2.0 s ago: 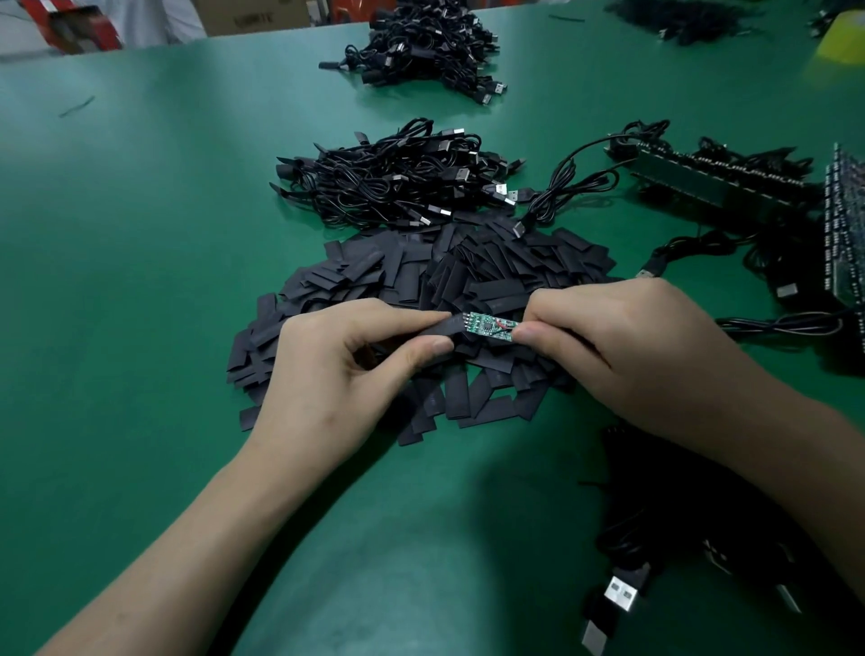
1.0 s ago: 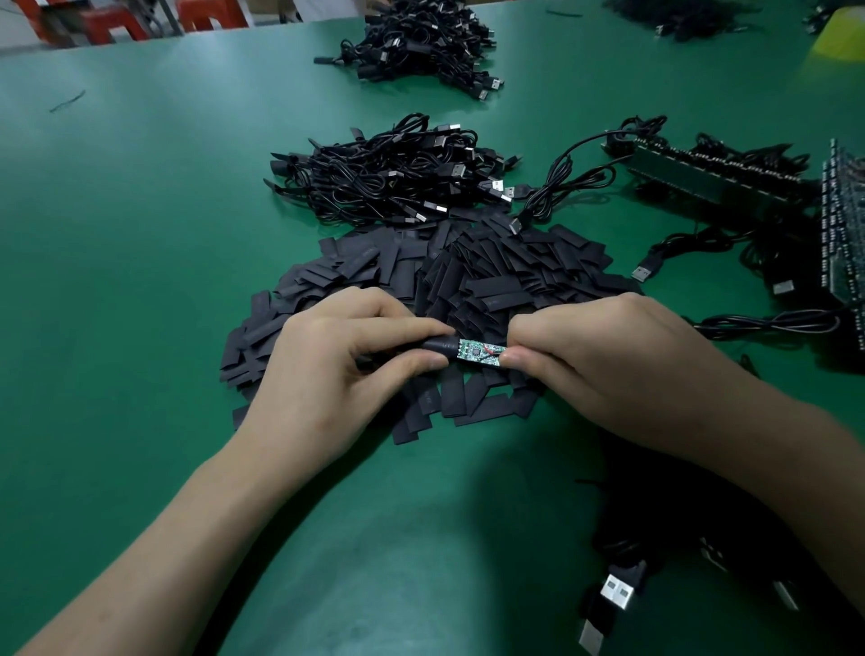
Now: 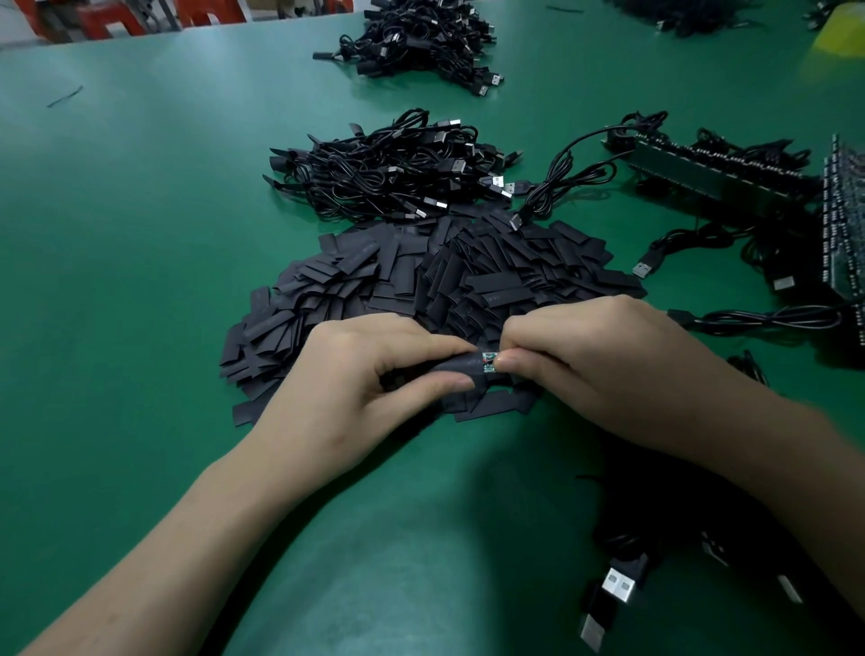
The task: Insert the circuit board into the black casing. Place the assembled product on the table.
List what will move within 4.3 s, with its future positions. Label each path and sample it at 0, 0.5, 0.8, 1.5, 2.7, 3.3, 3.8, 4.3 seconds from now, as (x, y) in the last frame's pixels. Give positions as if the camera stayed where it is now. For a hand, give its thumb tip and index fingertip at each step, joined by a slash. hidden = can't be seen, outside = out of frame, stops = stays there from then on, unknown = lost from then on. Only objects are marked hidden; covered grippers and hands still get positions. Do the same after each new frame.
small green circuit board with USB cable: (487, 363) (478, 326) (468, 338) (466, 336) (461, 305) (457, 310) (378, 133) hidden
black sleeve casing: (457, 364) (440, 332) (447, 340) (455, 336) (456, 304) (453, 307) (372, 134) hidden
left hand: (464, 375)/(471, 345) (452, 335)/(456, 314) (461, 344)/(472, 321) (457, 344)/(464, 316) (450, 314)/(430, 282) (476, 336)/(437, 281) (424, 285)/(390, 241) (460, 325)/(452, 293)
right hand: (499, 351)/(517, 368) (511, 316)/(499, 316) (506, 324)/(495, 326) (498, 333)/(499, 323) (507, 312)/(511, 310) (494, 322)/(503, 316) (390, 119)/(395, 109) (337, 142)/(335, 122)

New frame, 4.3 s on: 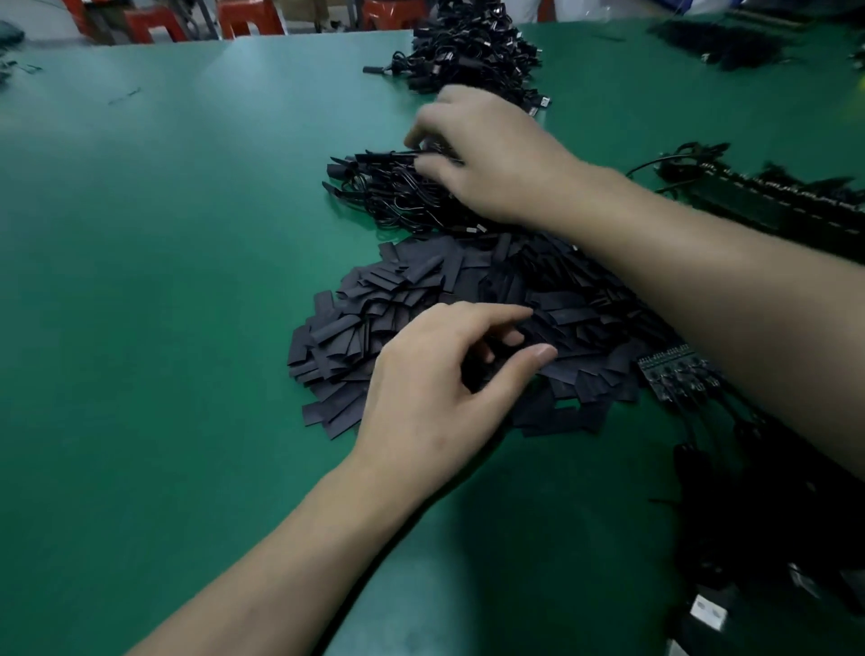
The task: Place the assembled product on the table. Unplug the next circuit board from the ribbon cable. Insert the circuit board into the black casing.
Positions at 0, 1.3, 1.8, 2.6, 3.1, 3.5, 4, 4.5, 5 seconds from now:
strip of circuit boards with cables: (679, 371) (609, 360) (619, 369) (614, 379) (686, 390) (702, 398) stops
small green circuit board with USB cable: hidden (562, 372) (563, 381) (567, 391) (546, 343) (617, 264) (570, 313) (563, 313) (578, 317)
black sleeve casing: hidden hidden hidden hidden hidden (530, 393) (517, 366) (540, 345) (544, 360)
left hand: (543, 341)/(530, 309) (585, 384)/(560, 399) (580, 394)/(566, 413) (589, 408)/(577, 424) (564, 360)/(544, 369) (560, 423)/(530, 374) (523, 350)/(517, 359) (542, 364)/(540, 297) (552, 377)/(529, 347)
right hand: (414, 155)/(410, 136) (571, 370)/(576, 369) (574, 378)/(573, 377) (577, 389)/(578, 389) (629, 360)/(605, 331) (609, 292)/(619, 326) (569, 331)/(594, 352) (558, 342)/(577, 369) (582, 340)/(569, 357)

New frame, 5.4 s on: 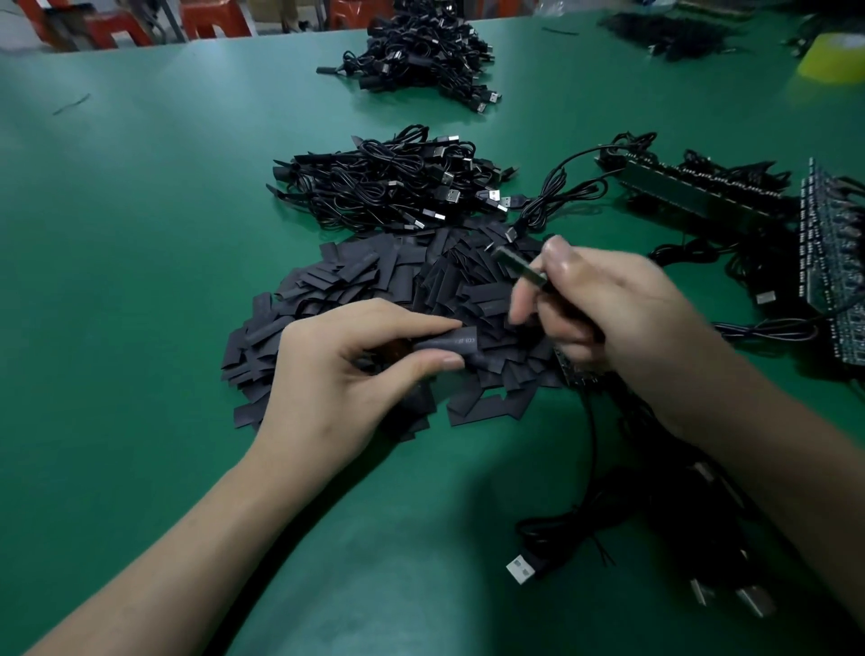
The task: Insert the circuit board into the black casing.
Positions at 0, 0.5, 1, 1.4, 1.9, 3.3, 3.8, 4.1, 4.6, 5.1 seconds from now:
small green circuit board with USB cable: (519, 265) (488, 329) (486, 346) (479, 368) (475, 343) (462, 341) (458, 317) (459, 322) (461, 327) (453, 336)
black sleeve casing: (447, 341) (443, 334) (444, 351) (453, 370) (440, 344) (451, 341) (453, 314) (455, 321) (458, 325) (451, 334)
left hand: (453, 354)/(450, 320) (447, 347)/(445, 325) (454, 366)/(447, 330) (469, 382)/(470, 346) (457, 350)/(464, 322) (458, 350)/(455, 316) (441, 325)/(422, 292) (443, 330)/(428, 300) (477, 350)/(445, 311) (464, 356)/(452, 328)
right hand: (541, 244)/(516, 322) (503, 322)/(533, 369) (493, 332)/(515, 381) (484, 361)/(494, 396) (498, 335)/(497, 339) (497, 337)/(488, 348) (495, 332)/(477, 330) (493, 339)/(479, 338) (490, 342)/(478, 339) (480, 360)/(473, 358)

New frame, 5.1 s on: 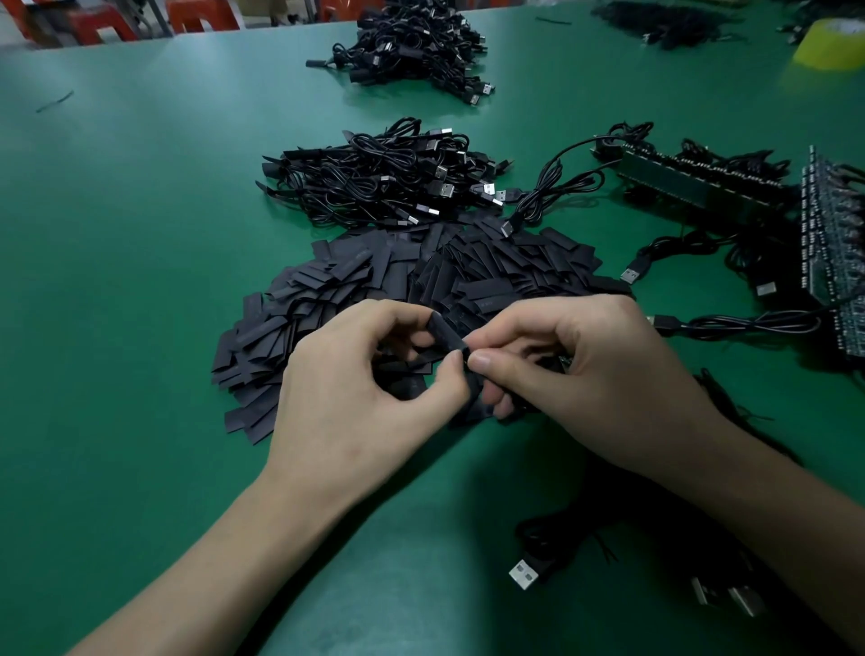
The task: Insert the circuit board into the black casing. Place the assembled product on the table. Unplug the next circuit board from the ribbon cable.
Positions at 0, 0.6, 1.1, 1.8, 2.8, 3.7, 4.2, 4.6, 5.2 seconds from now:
strip of circuit boards with cables: (587, 348) (587, 348) (587, 348) (587, 348) (587, 348) (599, 350) (509, 350) (511, 366) (618, 330)
small green circuit board with USB cable: (449, 334) (451, 339) (456, 336) (453, 320) (289, 106) hidden hidden hidden hidden
black sleeve casing: (446, 333) (449, 338) (454, 335) (451, 318) (287, 104) hidden hidden hidden hidden
small green circuit board with USB cable: hidden hidden hidden hidden hidden (568, 353) (467, 361) (469, 373) (456, 350)
left hand: (460, 355)/(448, 326) (435, 327)/(446, 322) (430, 321)/(437, 322) (416, 313)/(426, 313) (454, 339)/(458, 322) (460, 348)/(470, 333) (475, 363)/(470, 375) (477, 374)/(475, 385) (471, 353)/(460, 360)
right hand: (476, 358)/(470, 356) (477, 361)/(470, 353) (490, 355)/(475, 344) (495, 350)/(485, 345) (358, 113)/(338, 103) (571, 352)/(587, 332) (481, 365)/(482, 351) (485, 375)/(484, 370) (591, 342)/(587, 330)

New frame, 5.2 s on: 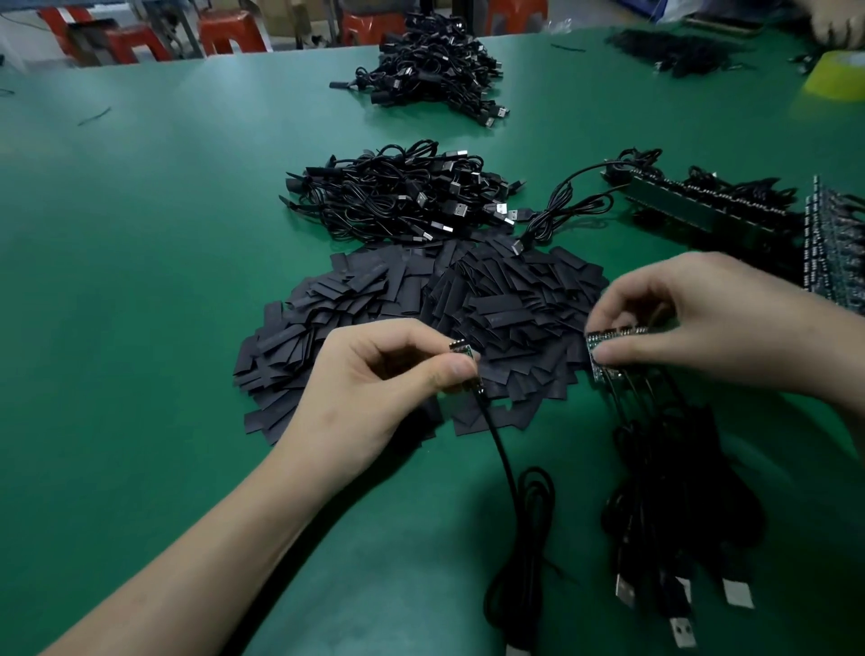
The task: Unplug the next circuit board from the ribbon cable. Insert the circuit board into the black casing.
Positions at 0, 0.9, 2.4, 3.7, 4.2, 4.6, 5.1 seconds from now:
strip of circuit boards with cables: (622, 349) (662, 334) stops
small green circuit board with USB cable: (466, 363) (527, 354) (499, 370) (498, 396) (486, 365) (485, 369) (472, 358)
black sleeve casing: hidden (453, 392) (456, 362) (466, 391) (447, 363) (454, 369) (451, 358)
left hand: (481, 366)/(470, 372) (475, 390)/(470, 387) (458, 363)/(453, 340) (485, 401)/(490, 372) (465, 369)/(469, 342) (473, 374)/(476, 351) (469, 366)/(475, 335)
right hand: (596, 359)/(592, 348) (527, 361)/(567, 393) (505, 364)/(522, 392) (493, 381)/(506, 390) (506, 367)/(505, 363) (498, 374)/(503, 372) (511, 359)/(503, 356)

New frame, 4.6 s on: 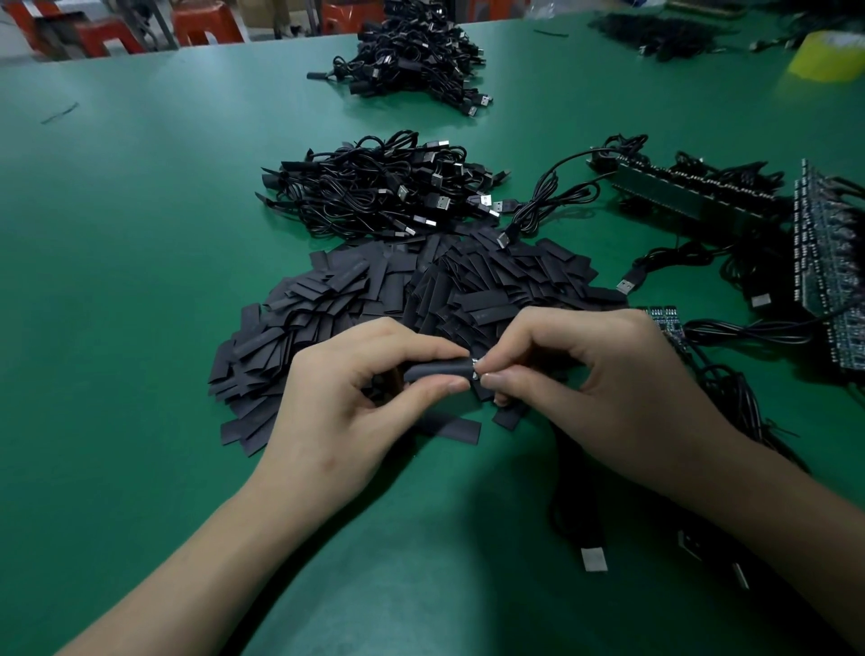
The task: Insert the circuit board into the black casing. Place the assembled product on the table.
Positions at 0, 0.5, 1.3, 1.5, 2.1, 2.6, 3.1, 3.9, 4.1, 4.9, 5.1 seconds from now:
strip of circuit boards with cables: (661, 323) (661, 323) (661, 323) (661, 323) (661, 323) (661, 323) (661, 323) (661, 323) (661, 323) (630, 342) (612, 341)
small green circuit board with USB cable: (470, 369) (456, 358) (448, 342) (449, 342) (453, 343) (453, 338) (416, 309) (329, 120) (300, 136) (303, 148) (303, 148)
black sleeve casing: (438, 371) (433, 359) (443, 339) (444, 339) (449, 340) (449, 335) (413, 308) (327, 122) (300, 136) (303, 148) (303, 148)
left hand: (458, 375)/(461, 351) (453, 367)/(458, 334) (453, 359)/(427, 307) (458, 358)/(428, 304) (466, 367)/(438, 303) (462, 359)/(438, 306) (385, 313)/(396, 303) (465, 381)/(454, 407) (468, 379)/(461, 410) (450, 355)/(465, 382) (441, 356)/(475, 352)
right hand: (484, 374)/(489, 372) (497, 357)/(488, 355) (493, 357)/(470, 353) (486, 358)/(464, 353) (484, 361)/(469, 356) (489, 350)/(478, 349) (496, 377)/(483, 354) (389, 28)/(385, 36) (334, 74)/(339, 71) (605, 329)/(615, 318) (592, 326)/(604, 324)

